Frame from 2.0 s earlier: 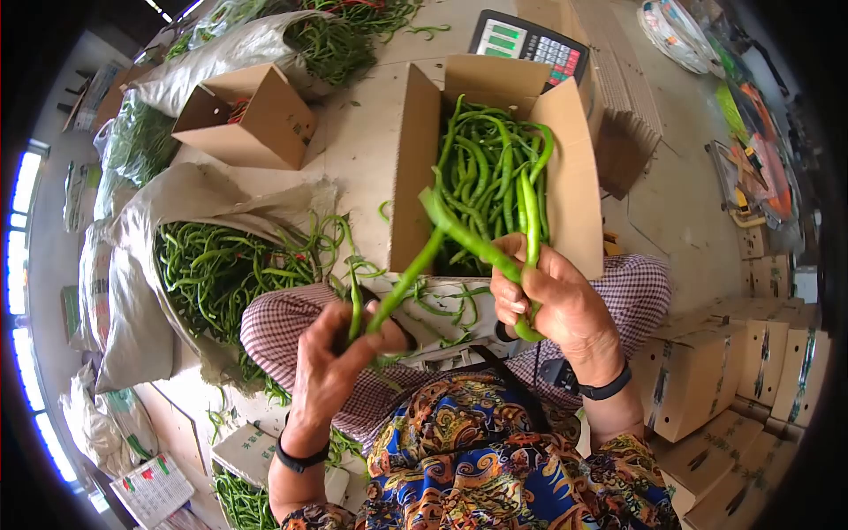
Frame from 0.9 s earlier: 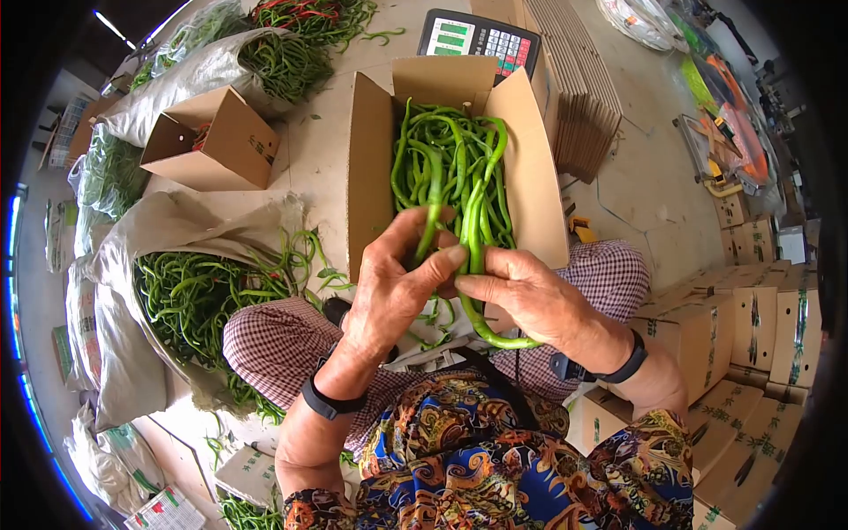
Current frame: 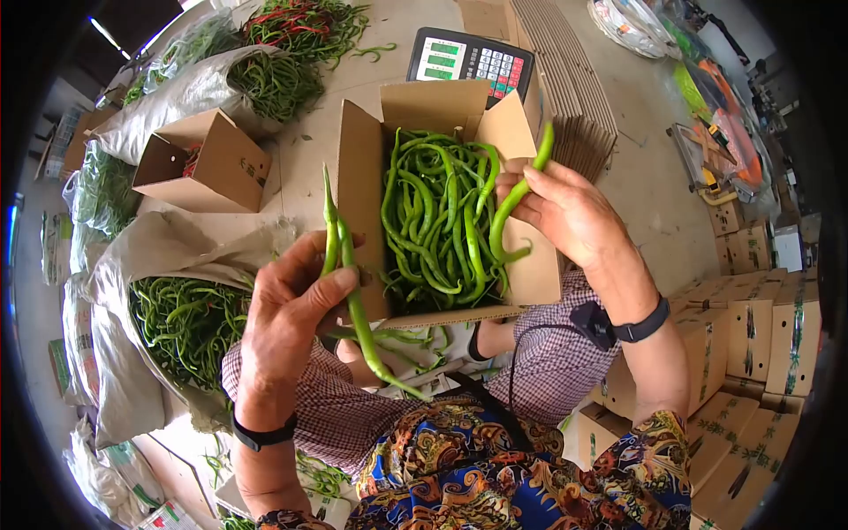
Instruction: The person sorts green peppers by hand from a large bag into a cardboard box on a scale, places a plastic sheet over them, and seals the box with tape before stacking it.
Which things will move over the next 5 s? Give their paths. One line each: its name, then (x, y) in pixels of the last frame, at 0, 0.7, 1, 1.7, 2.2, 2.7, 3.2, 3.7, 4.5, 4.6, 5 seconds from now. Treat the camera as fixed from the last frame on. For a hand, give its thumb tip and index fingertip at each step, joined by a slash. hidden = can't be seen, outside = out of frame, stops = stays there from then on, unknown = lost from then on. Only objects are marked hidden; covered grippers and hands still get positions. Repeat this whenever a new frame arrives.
long hooked green pepper: (511, 201) (433, 271) (437, 260) stops
long straight green pepper: (360, 318) (398, 229) (398, 229) hidden hidden hidden hidden hidden hidden hidden hidden
slender curved green pepper: (330, 238) (348, 240) (352, 245) (395, 206) (398, 217) (423, 248) stops
left hand: (351, 267)/(357, 243) (362, 207)/(370, 200) (364, 202)/(378, 196) (392, 178)/(382, 178) (404, 144)/(398, 133) (398, 155)/(398, 150) (362, 143)/(363, 129) (267, 227)/(269, 218) (242, 280)/(244, 274) (243, 348)/(240, 341) (367, 391)/(364, 372)
right hand: (531, 168)/(509, 169) (451, 249)/(447, 232) (419, 275)/(408, 280) (493, 185)/(504, 175) (493, 167)/(495, 160) (498, 189)/(496, 179) (527, 153)/(522, 130) (505, 166)/(502, 148) (466, 343)/(460, 330) (457, 375)/(453, 365) (426, 344)/(426, 343)

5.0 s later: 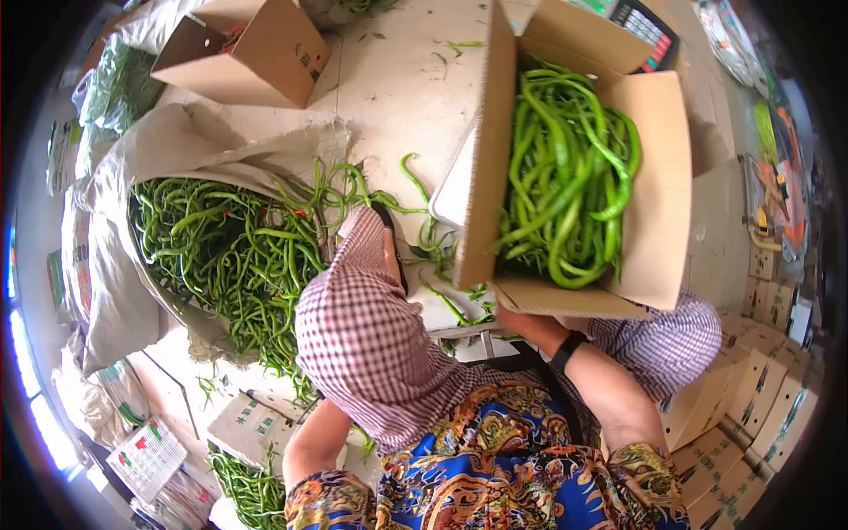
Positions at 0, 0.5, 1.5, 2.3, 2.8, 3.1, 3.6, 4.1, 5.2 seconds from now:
cardboard box of green peppers: (570, 175) (570, 175) (570, 175) (570, 175) (570, 175) (570, 175) (570, 175) (570, 175) (583, 163)
handful of green pepper scraps: (457, 302) (457, 302) (449, 284) (269, 461) (250, 489) hidden hidden hidden hidden
left hand: (406, 341)/(406, 318) (427, 263)/(430, 241) (446, 292)/(429, 266) (279, 475)/(268, 468) (242, 501)/(233, 501) (376, 405)/(365, 403) (320, 341)/(324, 353) (317, 368)/(321, 370) (501, 131)/(488, 136)
right hand: (495, 306)/(494, 303) (485, 280)/(489, 278) (453, 290)/(442, 284) (458, 323)/(457, 301) (462, 317)/(464, 290) (467, 319)/(469, 291) (467, 323)/(466, 287) (446, 350)/(436, 332) (664, 188)/(661, 194)

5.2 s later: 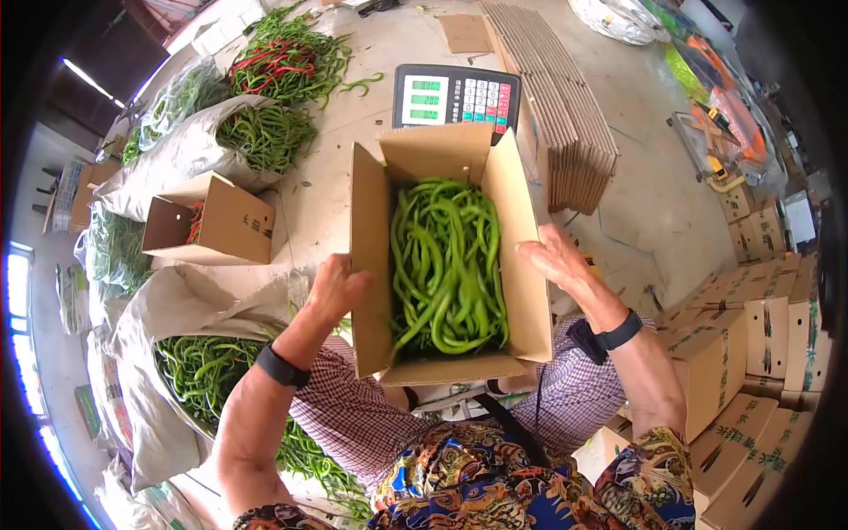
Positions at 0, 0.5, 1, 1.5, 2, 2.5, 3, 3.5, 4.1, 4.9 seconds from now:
long wavy green pepper: hidden (476, 251) (462, 263) (441, 307) (442, 340) hidden hidden hidden hidden hidden
curved green pepper: hidden hidden hidden (467, 235) (467, 235) (467, 235) (464, 213) (482, 224) hidden hidden
left hand: (365, 276)/(364, 279) (372, 280)/(372, 286) (419, 269)/(425, 238) (430, 280)/(452, 258) (421, 334)/(442, 320) (432, 326)/(447, 287) (416, 336)/(421, 313) (452, 270)/(456, 233) (471, 244)/(473, 201) (614, 410)/(604, 371)
right hand: (526, 245)/(532, 247) (538, 247)/(548, 251) (531, 246)/(534, 224) (494, 308)/(504, 286) (485, 317)/(501, 293) (497, 301)/(515, 291) (472, 237)/(484, 237) (479, 206)/(480, 215) (758, 179)/(731, 177) (556, 477)/(566, 481)

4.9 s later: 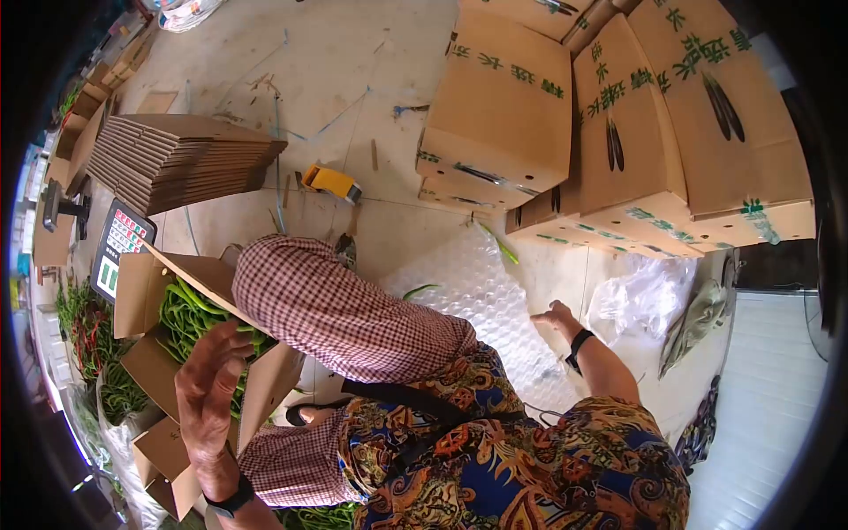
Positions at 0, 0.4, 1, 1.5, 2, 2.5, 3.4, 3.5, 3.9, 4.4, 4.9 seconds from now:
bubble wrap sheet: (470, 298) (456, 296) (484, 268) (441, 256) (162, 243) (147, 309) (191, 326) (194, 324) (187, 328) (202, 332) (207, 331)
left hand: (240, 364)/(235, 327) (318, 364)/(309, 321) (492, 269)/(533, 196) (364, 204)/(366, 199) (42, 279)/(51, 266) (81, 397)/(84, 358) (130, 355)/(149, 333) (129, 355)/(154, 328) (128, 368)/(150, 330) (172, 358)/(162, 358) (188, 368)/(157, 366)
right hand: (529, 318)/(548, 306) (501, 331)/(518, 317) (535, 296)/(514, 254) (486, 187)/(482, 174) (441, 273)/(431, 210) (82, 282)/(93, 267) (136, 351)/(146, 328) (140, 348)/(151, 323) (141, 343)/(144, 335) (180, 351)/(166, 304) (223, 381)/(168, 350)

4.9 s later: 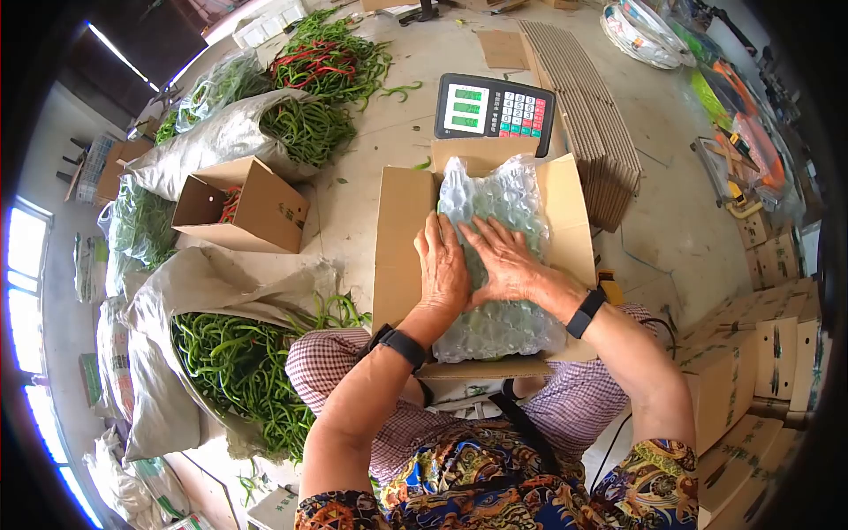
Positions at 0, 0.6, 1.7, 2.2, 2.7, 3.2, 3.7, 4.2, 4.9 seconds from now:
bubble wrap sheet: (493, 261) (489, 257) (493, 282) (495, 270) (497, 262) (496, 261) (498, 263) (495, 265) (467, 251)
left hand: (455, 257)/(441, 215) (464, 253)/(467, 217) (502, 240)/(495, 203) (510, 269)/(495, 210) (482, 316)/(489, 232) (484, 316)/(511, 236) (486, 315)/(504, 247) (484, 315)/(502, 245) (450, 267)/(462, 217)
right hand: (471, 310)/(465, 226) (465, 300)/(468, 235) (483, 364)/(478, 322) (505, 348)/(501, 327) (530, 297)/(543, 252) (527, 279)/(524, 256) (574, 247)/(586, 229) (554, 245)/(561, 253) (509, 277)/(520, 278)

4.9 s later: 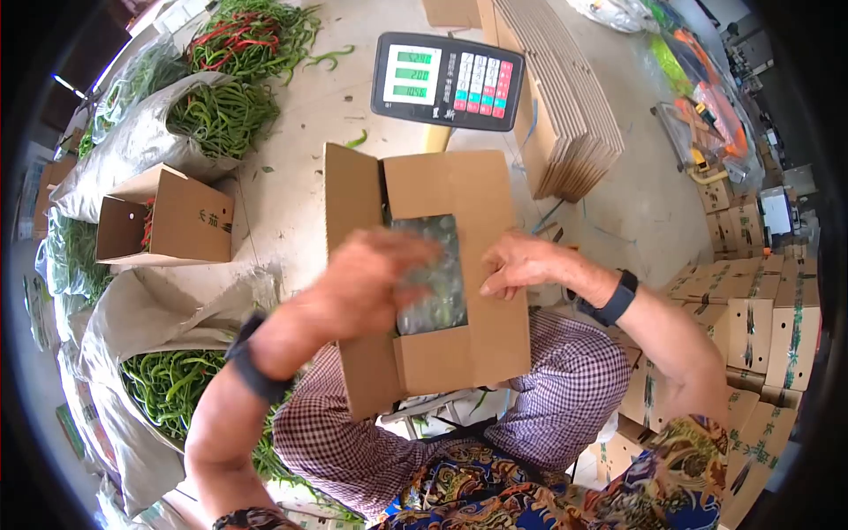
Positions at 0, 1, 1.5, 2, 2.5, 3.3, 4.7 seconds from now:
cardboard box of green peppers: (431, 276) (439, 264) (444, 259) (444, 268) (444, 268) (444, 268) (450, 247)
yellow tape dispenser: (583, 278) (583, 278) (572, 267) (616, 245) (538, 257) (471, 260) (484, 274)
left hand: (411, 296)/(420, 228) (468, 173)/(460, 144) (468, 165)/(466, 143) (533, 182)/(515, 161) (494, 237)/(497, 253) (319, 260)/(320, 270) (500, 178)/(505, 169)
right hand: (481, 291)/(493, 287) (580, 260)/(578, 262) (566, 277)/(587, 272) (615, 279)/(619, 234) (542, 305)/(557, 227) (494, 284)/(486, 227) (512, 271)/(506, 227)

